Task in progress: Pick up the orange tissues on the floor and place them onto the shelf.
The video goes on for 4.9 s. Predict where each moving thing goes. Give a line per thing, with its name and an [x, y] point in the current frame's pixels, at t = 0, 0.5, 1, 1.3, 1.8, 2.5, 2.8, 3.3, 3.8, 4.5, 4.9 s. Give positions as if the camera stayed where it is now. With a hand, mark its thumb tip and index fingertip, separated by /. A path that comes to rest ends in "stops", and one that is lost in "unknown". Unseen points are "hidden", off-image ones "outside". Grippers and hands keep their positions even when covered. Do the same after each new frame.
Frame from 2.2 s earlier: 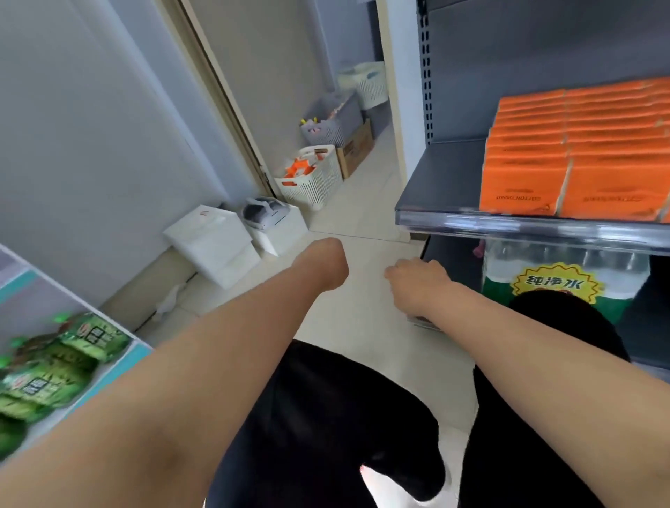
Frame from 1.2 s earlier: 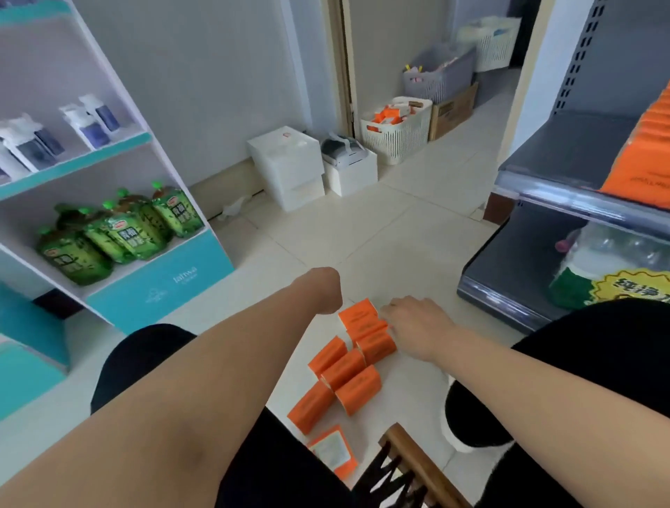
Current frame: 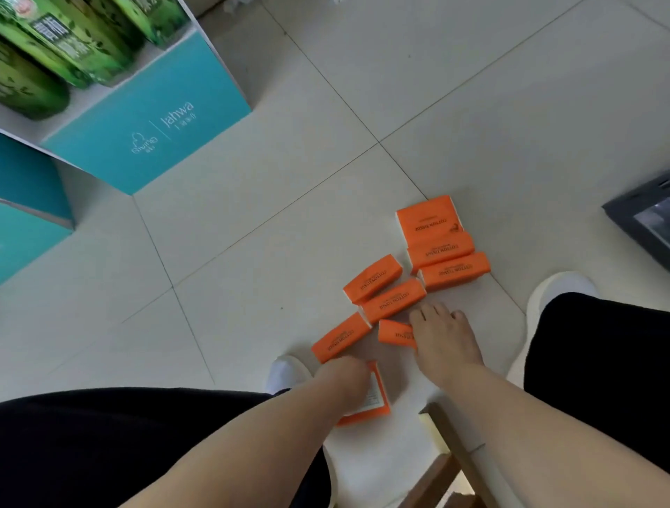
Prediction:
orange tissue pack: [403, 334] [439, 337] [462, 325] [469, 332] [477, 323] [484, 325] [479, 325] [528, 272] hidden hidden hidden
orange tissue pack: [364, 396] [368, 415] [416, 370] [415, 348] [423, 319] [441, 316] [438, 316] [448, 250] hidden hidden hidden
left hand: [355, 383]/[354, 373] [370, 400]/[397, 394] [413, 356]/[419, 330] [429, 387]/[427, 334] [423, 343]/[437, 312] [439, 333]/[451, 293] [440, 326]/[449, 284] [441, 265]/[434, 224] unknown
right hand: [422, 346]/[417, 328] [455, 357]/[453, 339] [473, 338]/[480, 318] [476, 343]/[484, 324] [486, 333]/[502, 317] [495, 335]/[512, 325] [492, 339]/[507, 323] [555, 302]/[566, 273] unknown

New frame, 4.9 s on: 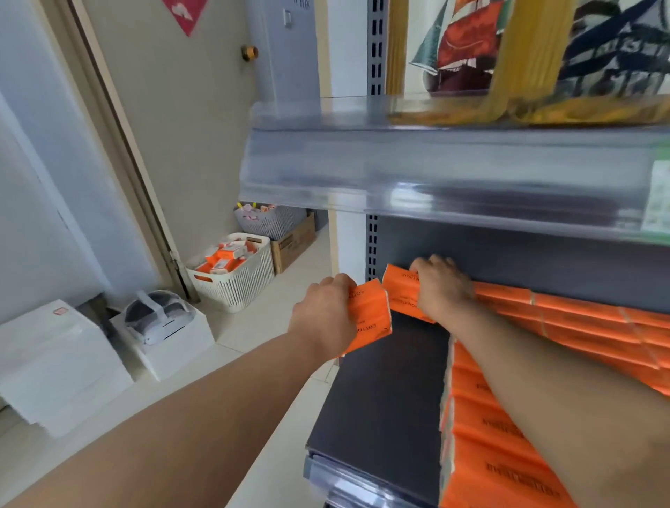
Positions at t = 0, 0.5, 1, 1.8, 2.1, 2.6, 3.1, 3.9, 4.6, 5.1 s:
orange tissue pack: [408, 292] [422, 293] [423, 280] stops
orange tissue pack: [364, 315] [392, 311] [428, 317] [416, 301] stops
orange tissue pack: outside outside outside outside outside outside outside outside outside [345, 481]
left hand: [342, 312]/[353, 286] [370, 305]/[388, 280] [401, 306]/[394, 282] [293, 377]/[291, 326] outside/[155, 469] outside outside outside outside outside/[123, 468]
right hand: [431, 288]/[414, 266] [445, 289]/[438, 265] [459, 304]/[461, 292] [324, 375]/[327, 346] outside outside outside outside outside outside/[371, 448]

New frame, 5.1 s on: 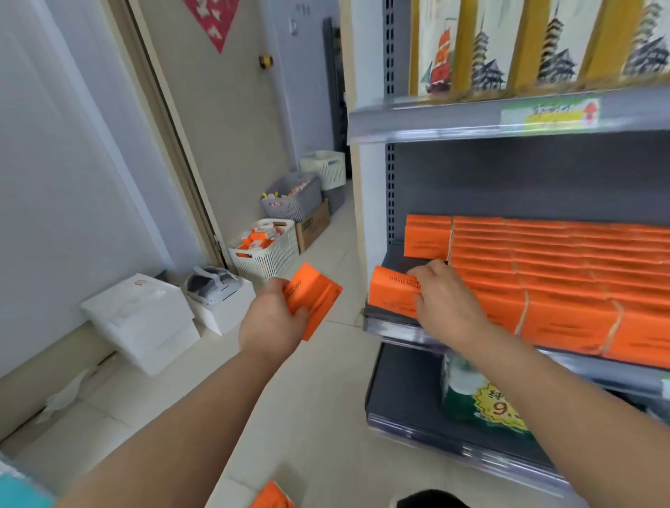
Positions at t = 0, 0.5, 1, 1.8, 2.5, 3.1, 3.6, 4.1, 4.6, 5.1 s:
orange tissue pack: [396, 292] [413, 243] [420, 243] [427, 233] stops
orange tissue pack: [312, 300] [378, 250] [391, 245] [429, 255] [420, 247] stops
orange tissue pack: [272, 498] [272, 498] [272, 498] [272, 498] [272, 498] [272, 498] [272, 498] outside [275, 500] outside
left hand: [301, 304]/[290, 284] [370, 250]/[362, 238] [384, 244]/[378, 232] [409, 243]/[406, 220] [368, 265]/[368, 240] [244, 437]/[242, 408] outside outside outside outside
right hand: [421, 294]/[408, 272] [430, 238]/[415, 221] [440, 234]/[427, 222] [461, 235]/[453, 228] [408, 248]/[412, 239] [291, 404]/[299, 392] [282, 456]/[276, 453] [270, 497]/[249, 483] [285, 487]/[274, 473] [290, 504]/[281, 487]

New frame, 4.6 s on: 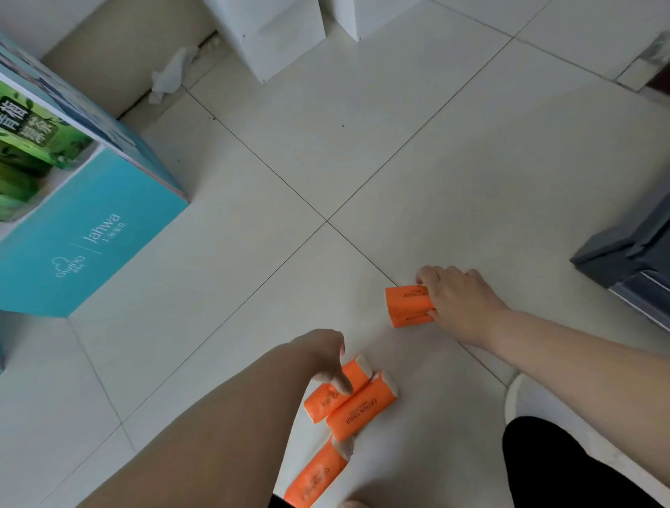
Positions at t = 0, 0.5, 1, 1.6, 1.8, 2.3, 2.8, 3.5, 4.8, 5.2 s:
orange tissue pack: [412, 305] [421, 320] [467, 285] hidden hidden hidden hidden hidden hidden hidden
orange tissue pack: [337, 389] [345, 379] [383, 279] hidden hidden hidden hidden hidden hidden hidden
orange tissue pack: [361, 406] [361, 406] [361, 406] [361, 406] [361, 406] [361, 406] [361, 406] [361, 406] [361, 406] [345, 421]
left hand: [352, 391]/[341, 351] [336, 377]/[329, 357] [362, 285]/[359, 263] unknown
right hand: [432, 299]/[419, 276] [438, 325]/[427, 298] [505, 291]/[482, 255] unknown

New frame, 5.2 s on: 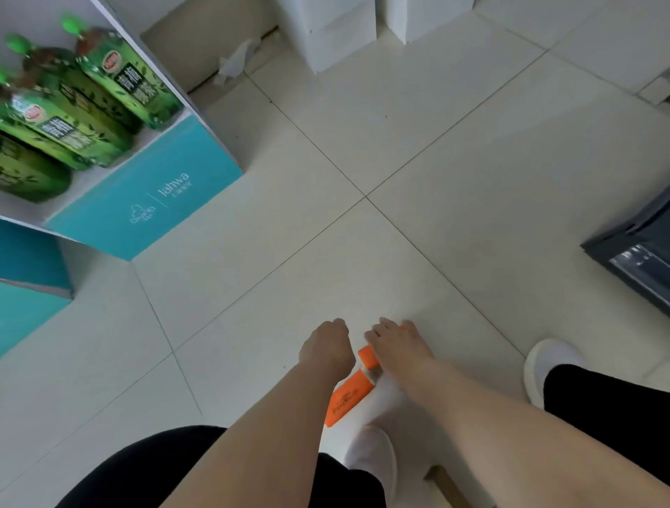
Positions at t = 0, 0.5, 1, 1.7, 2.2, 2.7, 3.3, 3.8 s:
orange tissue pack: [374, 355] [406, 342] [464, 333] hidden hidden hidden hidden hidden
orange tissue pack: [349, 397] [361, 385] [411, 326] outside hidden hidden hidden hidden
left hand: [338, 347]/[342, 331] [356, 404]/[344, 375] [403, 334]/[388, 317] outside unknown
right hand: [386, 361]/[371, 326] [425, 342]/[411, 325] [481, 342]/[470, 312] unknown

